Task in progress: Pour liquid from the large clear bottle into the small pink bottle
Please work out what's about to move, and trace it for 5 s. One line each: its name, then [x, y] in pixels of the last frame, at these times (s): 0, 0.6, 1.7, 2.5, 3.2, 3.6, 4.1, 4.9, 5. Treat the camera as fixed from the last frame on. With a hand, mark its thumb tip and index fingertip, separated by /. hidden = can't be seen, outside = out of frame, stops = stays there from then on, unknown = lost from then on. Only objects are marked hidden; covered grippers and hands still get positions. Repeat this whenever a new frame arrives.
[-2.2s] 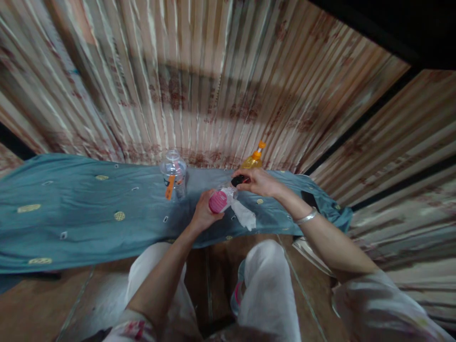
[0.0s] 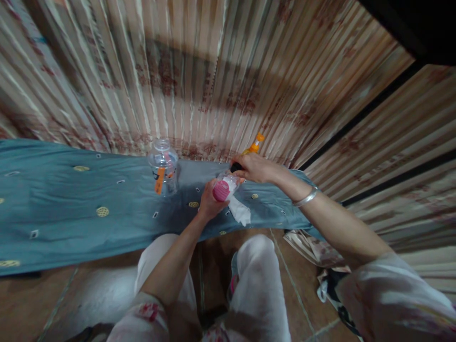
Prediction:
right hand: [234, 174]/[232, 170] [238, 176]/[230, 172] [232, 179]/[236, 172] [231, 181]/[236, 173] [231, 179]/[234, 173] [231, 180]/[233, 173] [232, 180]/[234, 174] [228, 180]/[230, 170] [228, 178]/[231, 169]

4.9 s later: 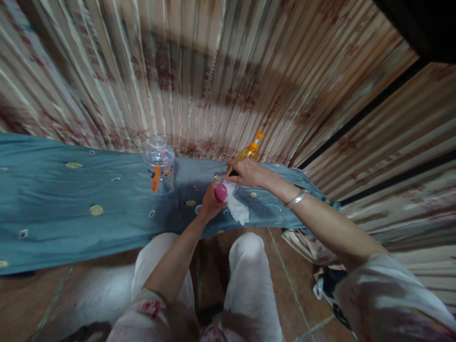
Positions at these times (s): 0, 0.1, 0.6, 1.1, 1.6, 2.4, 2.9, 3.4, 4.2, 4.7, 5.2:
small pink and white bottle: [223, 190] [222, 190] [222, 190] [222, 190] [222, 189] [223, 189] [223, 189] [223, 189] [242, 183] [246, 177] hidden
black bottle cap: [234, 173] [233, 173] [232, 173] [232, 173] [232, 173] [232, 172] [231, 172] [231, 173] [256, 161] [258, 159] hidden
left hand: [225, 202]/[220, 183] [225, 202]/[220, 183] [224, 202]/[219, 183] [225, 202]/[219, 183] [225, 201]/[219, 183] [225, 201]/[219, 183] [225, 201]/[218, 183] [224, 201]/[217, 182] [228, 200]/[217, 178] [222, 198]/[211, 179] [220, 198]/[210, 180]
right hand: [226, 178]/[229, 168] [226, 177]/[229, 167] [225, 177]/[228, 168] [226, 176]/[230, 168] [226, 177]/[228, 168] [226, 175]/[230, 167] [226, 174]/[231, 172] [225, 175]/[229, 171] [250, 163]/[259, 162] [252, 160]/[261, 156] unknown

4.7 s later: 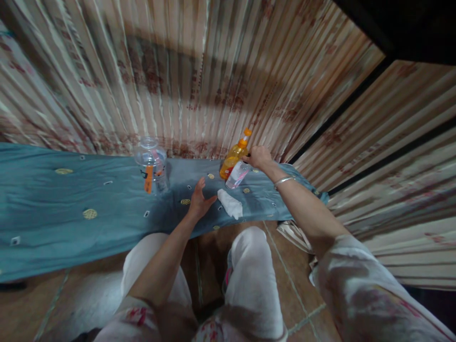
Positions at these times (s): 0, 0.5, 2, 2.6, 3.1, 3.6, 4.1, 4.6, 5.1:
large clear bottle with orange label: [152, 167] [152, 167] [152, 167] [152, 167] [151, 165] [170, 178] [170, 186] [169, 188] [170, 190]
white bottle cap: [193, 208] [193, 208] [193, 208] [193, 208] [193, 193] [196, 163] [199, 176] [199, 181] [200, 182]
left hand: [215, 196]/[204, 178] [214, 196]/[203, 179] [224, 210]/[224, 196] [171, 190]/[130, 174] [167, 173]/[130, 155] [180, 188]/[155, 162] [178, 194]/[162, 168] [176, 196]/[165, 171] [176, 198]/[169, 173]

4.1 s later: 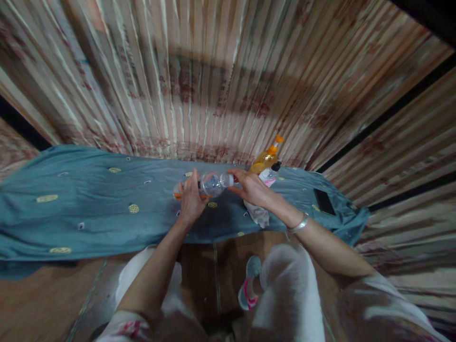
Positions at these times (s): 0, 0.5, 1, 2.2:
right hand: [230, 188]/[224, 174] [228, 192]/[222, 181] [226, 190]/[227, 187] [225, 185]/[227, 188]

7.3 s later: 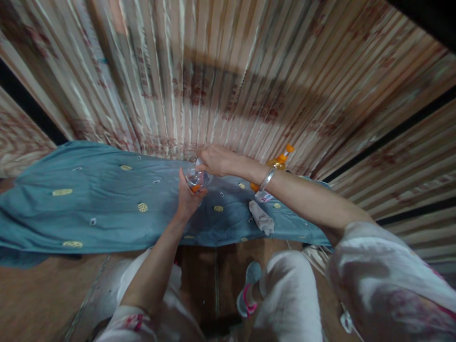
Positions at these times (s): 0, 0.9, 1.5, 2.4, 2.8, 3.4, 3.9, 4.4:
large clear bottle with orange label: [197, 178] [196, 168] [197, 170] [197, 165] stops
white bottle cap: [199, 162] hidden hidden [200, 144] stops
crumpled white tissue: [261, 218] [261, 218] [261, 218] [255, 209] [255, 208] [251, 204] [240, 212] [230, 211]
left hand: [206, 189]/[181, 167] [207, 189]/[177, 165] [204, 189]/[184, 170] [214, 203]/[214, 195] [216, 205]/[217, 197] [217, 206]/[218, 197] [217, 204]/[218, 195] [215, 202]/[215, 193]
right hand: [197, 169]/[200, 160] [195, 150]/[202, 141] [196, 152]/[200, 142] [252, 216]/[254, 202] [252, 211]/[249, 205] [249, 206]/[248, 200] [244, 215]/[238, 206] [233, 219]/[229, 208]

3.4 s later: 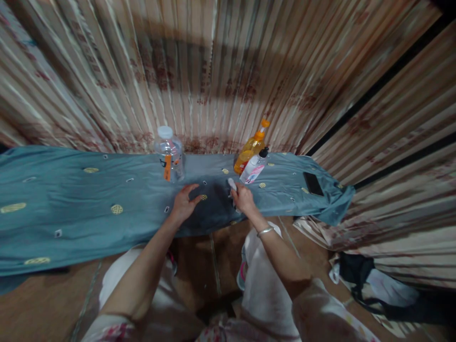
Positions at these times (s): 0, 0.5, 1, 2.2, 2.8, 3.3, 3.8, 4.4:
crumpled white tissue: [234, 189] [224, 198] [214, 199] [215, 203] stops
black smartphone: [313, 183] [313, 183] [313, 183] [313, 183] [314, 199] [314, 228] [245, 296] outside
left hand: [200, 196]/[200, 187] [200, 194]/[200, 186] [197, 192]/[196, 184] [188, 184]/[174, 169] [200, 220]/[189, 205] [256, 253]/[251, 238] [228, 279]/[222, 251] [202, 297]/[214, 266]
right hand: [234, 191]/[232, 185] [229, 201]/[223, 193] [219, 207]/[213, 196] [307, 192]/[323, 193] unknown

